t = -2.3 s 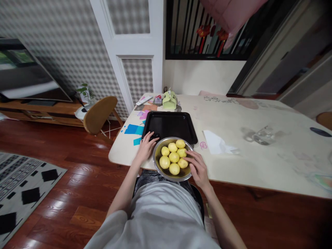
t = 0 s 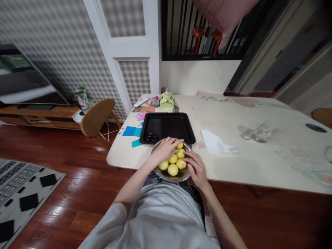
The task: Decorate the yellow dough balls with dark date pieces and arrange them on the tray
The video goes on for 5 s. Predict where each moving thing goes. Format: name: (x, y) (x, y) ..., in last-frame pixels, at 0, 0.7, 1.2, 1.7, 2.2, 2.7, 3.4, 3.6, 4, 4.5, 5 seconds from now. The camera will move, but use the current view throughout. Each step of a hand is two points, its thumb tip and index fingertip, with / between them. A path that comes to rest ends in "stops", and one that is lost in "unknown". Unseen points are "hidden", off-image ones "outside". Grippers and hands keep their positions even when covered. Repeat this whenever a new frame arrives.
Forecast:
yellow dough ball: (179, 145) (180, 146) (180, 147) (170, 125) (174, 130) (172, 127) stops
left hand: (179, 150)/(184, 141) (178, 149)/(183, 144) (178, 151)/(183, 145) (170, 129)/(174, 122) (173, 133)/(177, 128) (178, 159)/(182, 145) (184, 165)/(185, 148) (183, 167)/(185, 150) (184, 165)/(187, 152) (182, 162)/(187, 151) (179, 165)/(186, 153)

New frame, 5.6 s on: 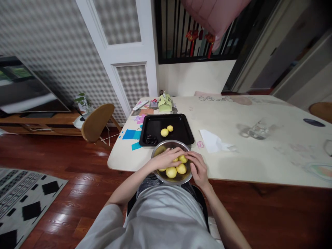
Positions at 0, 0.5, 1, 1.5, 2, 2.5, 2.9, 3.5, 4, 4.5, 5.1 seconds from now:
yellow dough ball: (183, 158) (181, 149) (181, 151) (162, 124) (162, 126) stops
yellow dough ball: (162, 169) (162, 169) (162, 169) (162, 169) (162, 169) (162, 169) (162, 169) (162, 169) (162, 169) (162, 169) (174, 166)
yellow dough ball: (181, 169) (181, 169) (181, 169) (181, 169) (181, 169) (181, 169) (179, 161) (180, 159) (177, 126) (181, 129) (179, 132)
yellow dough ball: (171, 172) (171, 172) (171, 172) (171, 172) (171, 172) (171, 172) (180, 169) (180, 171) (180, 134) (180, 138) (180, 138)
left hand: (182, 164)/(189, 156) (180, 152)/(186, 144) (180, 154)/(185, 146) (162, 126)/(163, 122) (161, 128)/(163, 122) (176, 167)/(179, 154) (182, 178)/(184, 158) (182, 180)/(185, 168) (181, 140)/(183, 131) (179, 139)/(184, 132) (175, 173)/(181, 170)

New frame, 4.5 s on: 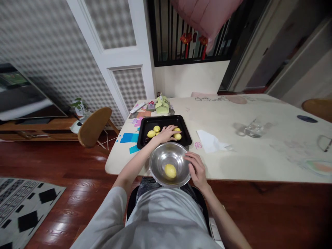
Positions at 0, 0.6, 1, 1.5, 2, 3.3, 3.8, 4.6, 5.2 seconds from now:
yellow dough ball: (171, 171) (170, 168) (171, 131) stops
left hand: (176, 140)/(181, 133) (173, 175)/(179, 172) (172, 134)/(176, 130) (165, 146)/(167, 138) (157, 154)/(163, 152) (157, 154)/(164, 155) stops

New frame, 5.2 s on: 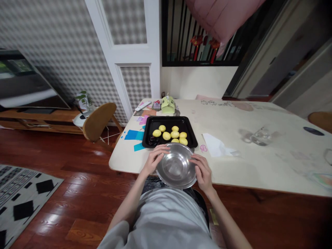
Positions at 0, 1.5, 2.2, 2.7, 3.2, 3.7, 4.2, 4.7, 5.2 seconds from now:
right hand: (196, 166)/(189, 162) (196, 166)/(188, 162) (195, 166)/(188, 161) (195, 164)/(187, 159) (196, 164)/(186, 159) (197, 165)/(187, 159) (196, 165)/(187, 160) (196, 165)/(187, 160) (194, 154)/(188, 150)

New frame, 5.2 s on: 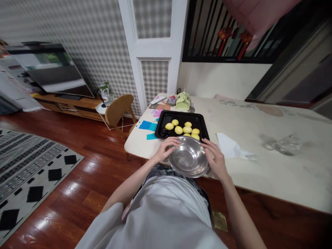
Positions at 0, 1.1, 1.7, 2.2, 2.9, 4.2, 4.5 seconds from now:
stainless steel bowl: (188, 157) (186, 157) (183, 156) stops
yellow dough ball: (187, 135) (187, 135) (187, 135) (187, 135) (184, 135) (180, 149) (182, 149)
yellow dough ball: (195, 137) (193, 136) (190, 151) (188, 153) (190, 155) stops
left hand: (177, 149)/(180, 149) (171, 150)/(170, 159) (170, 148)/(168, 159) (167, 146)/(171, 155) (179, 136)/(188, 139) (178, 152)/(185, 148) (180, 144)/(185, 141)
right hand: (205, 150)/(199, 145) (192, 138)/(188, 134) (191, 156)/(185, 149) (191, 155)/(185, 152) (194, 161)/(186, 153) (193, 161)/(187, 153) (193, 163)/(187, 158)

